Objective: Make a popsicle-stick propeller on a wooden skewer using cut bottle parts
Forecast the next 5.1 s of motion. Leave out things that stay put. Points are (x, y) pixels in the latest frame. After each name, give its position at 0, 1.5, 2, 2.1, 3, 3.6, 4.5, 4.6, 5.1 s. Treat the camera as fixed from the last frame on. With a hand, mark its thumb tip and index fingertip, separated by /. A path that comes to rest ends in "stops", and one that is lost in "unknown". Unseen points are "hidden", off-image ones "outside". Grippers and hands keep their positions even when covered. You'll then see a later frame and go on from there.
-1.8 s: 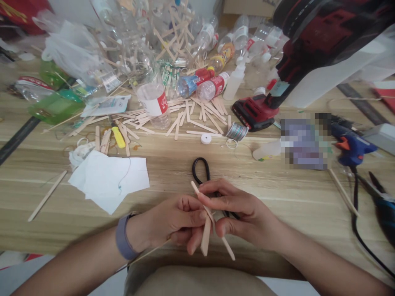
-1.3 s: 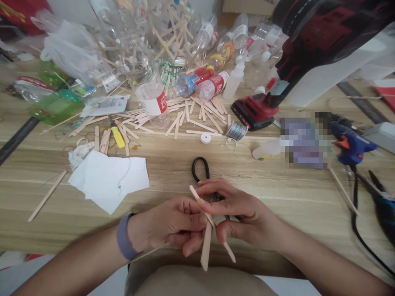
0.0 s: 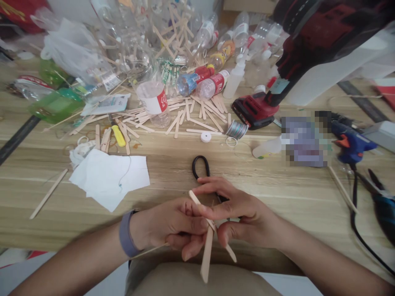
popsicle-stick propeller on wooden skewer: (210, 224) (210, 216) (210, 216) (210, 216) (209, 206) (210, 205) (219, 201) stops
left hand: (214, 221)/(212, 246) (212, 213)/(209, 235) (213, 214)/(213, 235) (213, 214)/(214, 235) (214, 204)/(211, 223) (211, 205)/(211, 221) (208, 203)/(203, 215) (207, 201)/(201, 217) (213, 197)/(208, 216)
right hand: (219, 252)/(201, 214) (222, 238)/(198, 195) (219, 237)/(198, 195) (219, 238)/(198, 195) (218, 223)/(200, 195) (214, 203)/(209, 206) (223, 199)/(220, 201) stops

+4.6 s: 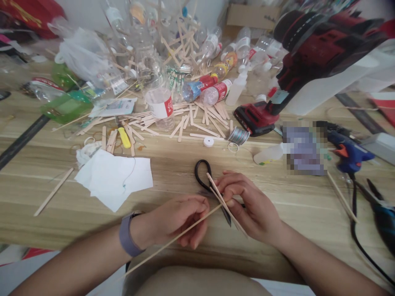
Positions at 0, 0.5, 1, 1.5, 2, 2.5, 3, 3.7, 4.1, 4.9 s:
popsicle-stick propeller on wooden skewer: (222, 204) (220, 203) (220, 204) (217, 208) (218, 206) (219, 206) (218, 210) (213, 216) (213, 215) (215, 208)
left hand: (210, 204)/(204, 220) (216, 200)/(210, 219) (216, 200)/(212, 216) (216, 209)/(208, 223) (210, 208)/(210, 208) (202, 195)/(198, 209) (207, 188)/(202, 208) (204, 186)/(199, 206) (205, 187)/(199, 207) (219, 208)/(212, 221)
right hand: (225, 202)/(223, 204) (223, 200)/(221, 203) (220, 200)/(219, 203) (220, 205)/(220, 209) (221, 204)/(220, 208) (221, 203)/(220, 207) (222, 205)/(221, 209) (217, 210)/(214, 216) (216, 210)/(214, 217) (220, 204)/(217, 209)

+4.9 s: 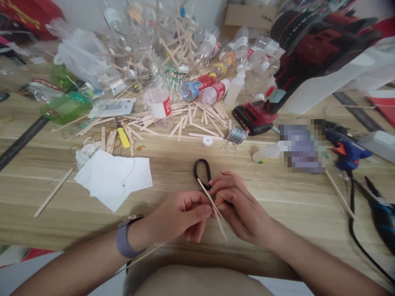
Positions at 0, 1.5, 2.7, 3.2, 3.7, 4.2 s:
right hand: (218, 202)/(216, 207) (222, 202)/(215, 199) (217, 202)/(212, 206) (217, 201)/(211, 205) (215, 203)/(212, 206) (215, 205)/(214, 209)

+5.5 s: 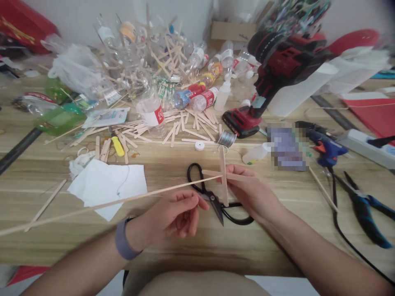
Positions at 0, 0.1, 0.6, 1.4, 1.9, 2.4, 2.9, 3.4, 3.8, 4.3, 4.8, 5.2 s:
popsicle-stick propeller on wooden skewer: (223, 176) (224, 179) (212, 187) (157, 247) (171, 218) (166, 203) (194, 210) (206, 200) (201, 194) (196, 184) (199, 186) (200, 189)
black scissors: (215, 199) (215, 199) (215, 199) (215, 199) (225, 200) (230, 215) (206, 177) (196, 164) (227, 172) (227, 202) (221, 202) (220, 207)
left hand: (202, 196)/(205, 211) (203, 196)/(205, 210) (216, 242)/(219, 245) (154, 250)/(159, 255) (173, 223)/(166, 233) (167, 206)/(162, 225) (196, 210)/(194, 225) (206, 200)/(200, 217) (199, 192)/(198, 213) (196, 181)/(196, 198) (200, 186)/(198, 200) (200, 190)/(198, 201)
right hand: (221, 174)/(225, 181) (219, 177)/(223, 184) (213, 185)/(215, 190) (229, 205)/(200, 191) (231, 207)/(202, 179) (231, 201)/(230, 197) (216, 176)/(212, 176) (204, 173)/(205, 166) (212, 177)/(214, 157) (213, 204)/(214, 187) (215, 211)/(210, 188) (209, 217)/(207, 190)

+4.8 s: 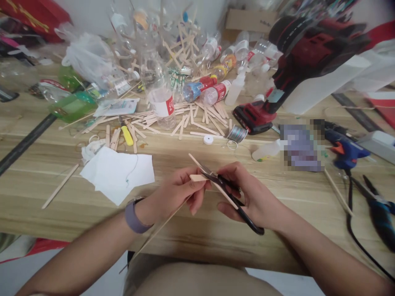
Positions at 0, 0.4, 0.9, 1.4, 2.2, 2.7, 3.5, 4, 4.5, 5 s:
popsicle-stick propeller on wooden skewer: (209, 178) (209, 181) (211, 184) (211, 183) (208, 178) (204, 178) (211, 194) (215, 201) (215, 203) (214, 192)
black scissors: (230, 196) (229, 200) (229, 203) (229, 202) (234, 186) (236, 159) (232, 163) stops
left hand: (211, 177)/(207, 191) (210, 182)/(207, 193) (213, 186)/(209, 194) (212, 185)/(210, 194) (212, 178)/(206, 193) (206, 176)/(200, 194) (215, 192)/(209, 203) (219, 199)/(211, 209) (222, 202)/(212, 212) (218, 194)/(212, 209)
right hand: (222, 204)/(219, 181) (216, 210)/(216, 183) (212, 204)/(219, 189) (221, 203)/(217, 192) (220, 189)/(223, 174) (229, 166)/(231, 151) (218, 195)/(212, 190) (221, 197)/(216, 200) (218, 199)/(216, 204) (215, 189)/(215, 196)

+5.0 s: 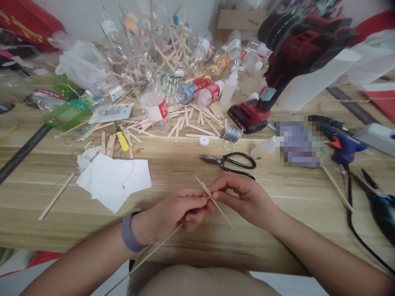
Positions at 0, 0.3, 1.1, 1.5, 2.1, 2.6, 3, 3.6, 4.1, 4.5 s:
popsicle-stick propeller on wooden skewer: (209, 195) (210, 197) (209, 201) (210, 193) (210, 197) (204, 182) (196, 164) (245, 153) (290, 144) outside
white bottle cap with hole: (204, 141) (204, 141) (204, 141) (204, 141) (204, 141) (204, 141) (204, 141) (204, 141) (205, 140) (195, 159)
left hand: (213, 197)/(209, 212) (212, 200)/(211, 215) (214, 201)/(206, 218) (210, 194)/(211, 210) (211, 197)/(209, 215) (205, 184)/(207, 196) (201, 164)/(203, 175) (233, 152)/(237, 169) (207, 144)/(209, 141) (198, 164)/(201, 159)
right hand: (210, 192)/(211, 199) (210, 193)/(213, 200) (210, 195)/(210, 203) (213, 190)/(211, 197) (213, 193)/(209, 199) (214, 184)/(207, 183) (208, 193)/(203, 198) (218, 199)/(214, 204) (241, 188)/(233, 196) (295, 169)/(286, 176)

